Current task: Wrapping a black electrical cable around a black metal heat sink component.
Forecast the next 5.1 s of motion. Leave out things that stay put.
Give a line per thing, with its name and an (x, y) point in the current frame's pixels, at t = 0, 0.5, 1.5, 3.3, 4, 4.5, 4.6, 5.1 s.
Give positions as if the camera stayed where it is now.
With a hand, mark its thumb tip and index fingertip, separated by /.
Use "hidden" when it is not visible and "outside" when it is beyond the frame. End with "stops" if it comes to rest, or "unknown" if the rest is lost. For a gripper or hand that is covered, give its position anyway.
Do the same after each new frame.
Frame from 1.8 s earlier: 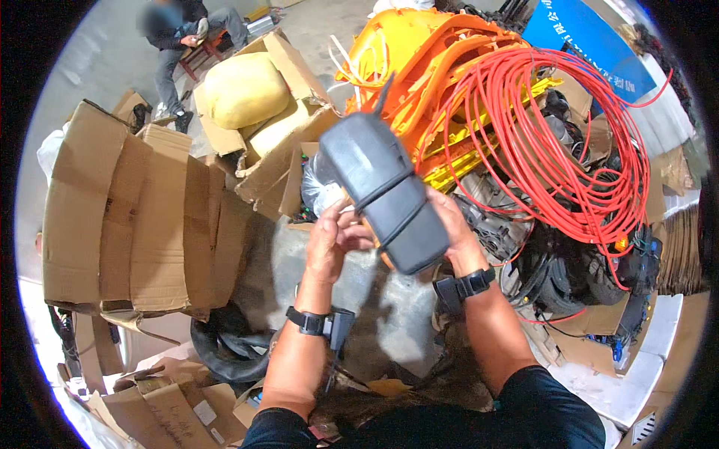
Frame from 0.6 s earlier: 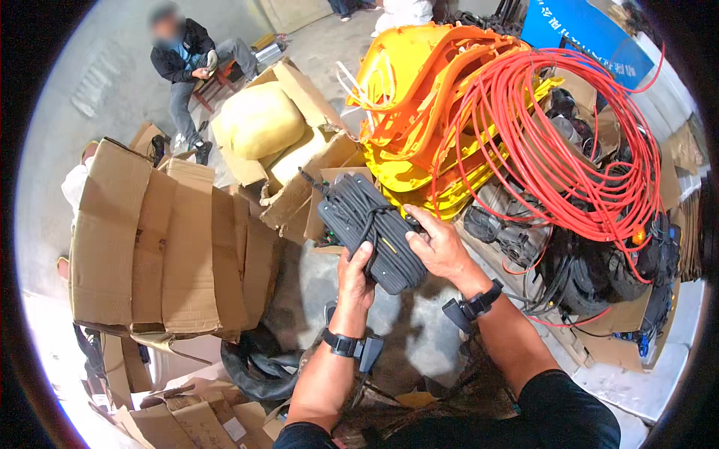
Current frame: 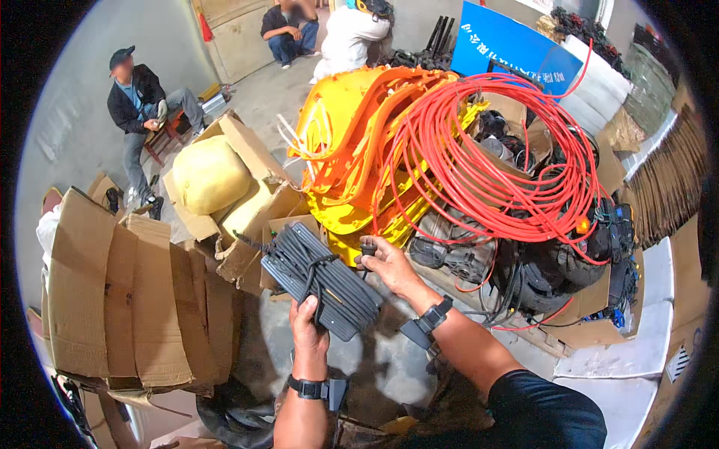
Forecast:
black charger with wrapped cable: (321, 281) (315, 281) (368, 368) (350, 371) (354, 373) stops
left hand: (311, 299)/(312, 278) (300, 299)/(307, 281) (361, 385)/(356, 368) (337, 388)/(342, 373) (338, 384)/(344, 372) (339, 389)/(350, 375) stops
right hand: (363, 258)/(360, 238) (373, 269)/(372, 249) (395, 360)/(388, 365) (394, 361)/(392, 361) (389, 369)/(385, 363) (390, 378)/(379, 361) stops

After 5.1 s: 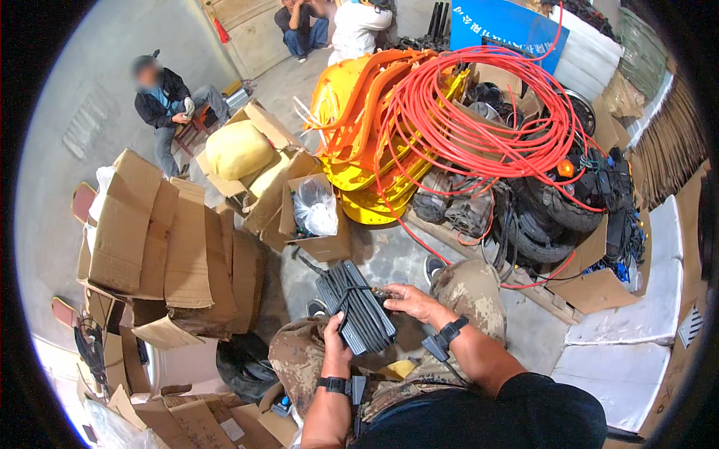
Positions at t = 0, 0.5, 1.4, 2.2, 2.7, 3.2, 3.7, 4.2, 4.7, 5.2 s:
black charger with wrapped cable: (356, 308) (357, 307) (358, 306) (358, 306) (353, 282) (343, 226) (339, 217) (326, 212) (319, 211) (327, 210)
left hand: (340, 314)/(352, 306) (342, 312)/(354, 305) (343, 311)/(355, 304) (343, 312)/(354, 306) (334, 294)/(338, 286) (328, 228)/(340, 226) (326, 221)/(334, 219) (303, 216)/(318, 209) (304, 219)/(315, 213) (312, 221)/(322, 216)
right hand: (385, 306)/(378, 294) (385, 304)/(378, 291) (386, 301)/(380, 290) (385, 302)/(379, 292) (384, 281)/(379, 264) (365, 213)/(359, 209) (373, 203)/(369, 203) (379, 209)/(381, 209) (372, 210)/(372, 209) (372, 202)/(370, 202)

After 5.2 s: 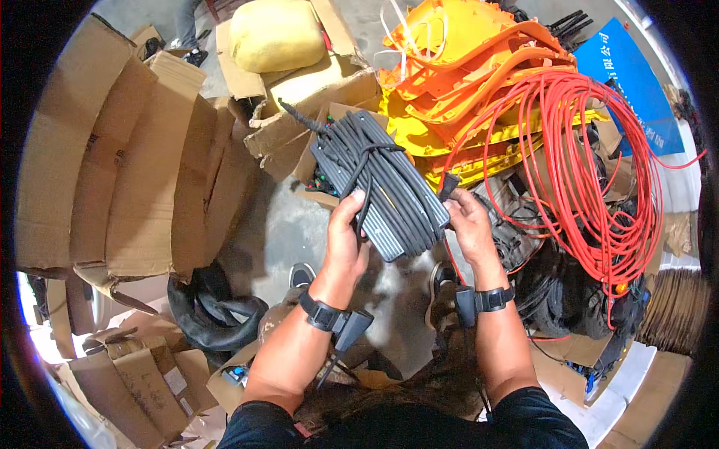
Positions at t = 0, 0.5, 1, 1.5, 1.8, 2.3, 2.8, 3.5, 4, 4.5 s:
black charger with wrapped cable: (380, 185) (367, 183) (359, 184) (383, 192) (398, 196) (389, 197) (390, 199) (394, 216) (386, 196) (398, 191)
left hand: (355, 197)/(368, 189) (341, 188)/(361, 179) (330, 185)/(352, 175) (354, 196)/(372, 188) (372, 204)/(386, 198) (367, 202)/(378, 192) (357, 200)/(374, 197) (361, 218)/(380, 214) (360, 203)/(376, 195) (373, 201)/(390, 193)
right hand: (444, 205)/(440, 201) (436, 219)/(434, 202) (424, 230)/(425, 215) (438, 212)/(439, 200) (442, 207)/(445, 194) (445, 208)/(439, 201) (445, 218)/(438, 199) (439, 256)/(435, 215) (430, 208)/(424, 195) (432, 216)/(423, 203)

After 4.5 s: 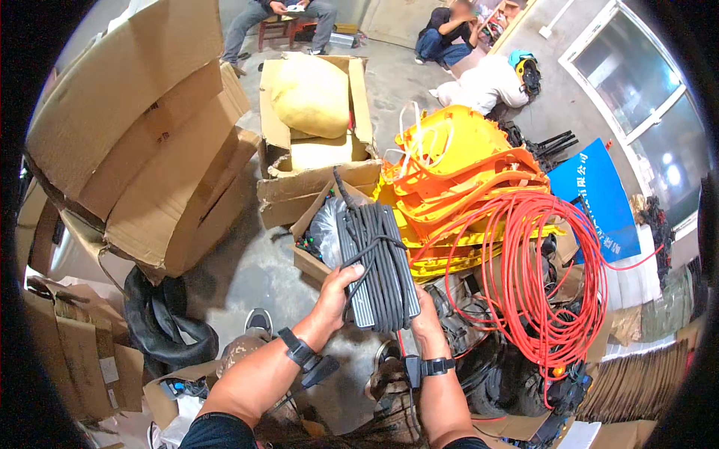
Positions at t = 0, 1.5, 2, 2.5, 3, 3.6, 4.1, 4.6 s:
black charger with wrapped cable: (377, 266) (371, 260) (365, 253) (381, 278) (400, 276) (404, 268) (402, 272) (406, 279)
left hand: (358, 268)/(372, 266) (355, 266)/(363, 262) (356, 265)/(356, 253) (370, 288)/(368, 271) (384, 296)/(369, 263) (373, 303)/(367, 295) (374, 325)/(363, 300) (384, 334)/(369, 311)
right hand: (399, 293)/(394, 281) (411, 287)/(419, 273) (419, 282)/(419, 269) (406, 304)/(403, 268) (415, 295)/(420, 267) (413, 284)/(426, 266) (412, 284)/(419, 266) (421, 285)/(416, 269)

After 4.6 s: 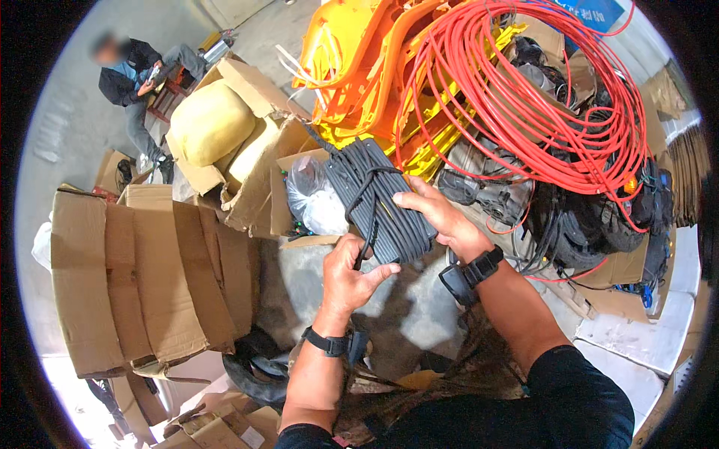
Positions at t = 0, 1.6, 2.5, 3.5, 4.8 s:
black charger with wrapped cable: (380, 202) (381, 187) (385, 181) (322, 200) (342, 188)
left hand: (398, 270)/(365, 260) (391, 253)/(368, 249) (363, 237)/(365, 225) (324, 253)/(323, 218) (340, 248)/(337, 214)
right hand: (396, 196)/(391, 180) (408, 185)/(393, 170) (413, 181)/(397, 166) (385, 195)/(379, 198) (402, 183)/(398, 183)

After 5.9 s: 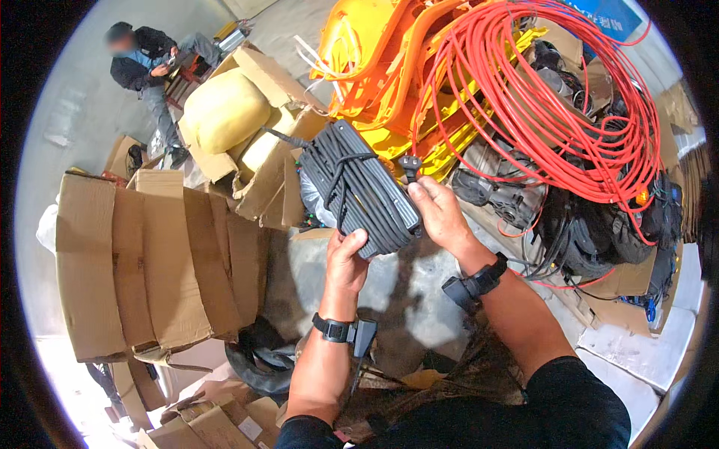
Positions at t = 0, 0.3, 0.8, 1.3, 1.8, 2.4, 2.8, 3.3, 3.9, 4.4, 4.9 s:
black charger with wrapped cable: (361, 189) (358, 186) (351, 189) (355, 206) (360, 211) (373, 225) (400, 315) (403, 321) (404, 322) (399, 324) (396, 322)
left hand: (359, 231)/(361, 208) (361, 232)/(356, 206) (364, 234)/(355, 207) (374, 244)/(361, 227) (381, 242)/(378, 235) (356, 268)/(369, 249) (393, 332)/(399, 318) (390, 333)/(401, 320) (394, 335)/(405, 326) (409, 344)/(400, 331) (394, 351)/(396, 328)
right hand: (412, 188)/(411, 195) (408, 187)/(406, 194) (402, 206)/(393, 179) (382, 236)/(395, 201) (385, 226)/(396, 192) (420, 235)/(406, 220) (422, 316)/(416, 309) (421, 326)/(428, 318) (422, 323)/(432, 311) (422, 344)/(434, 322) (447, 308)/(443, 309)

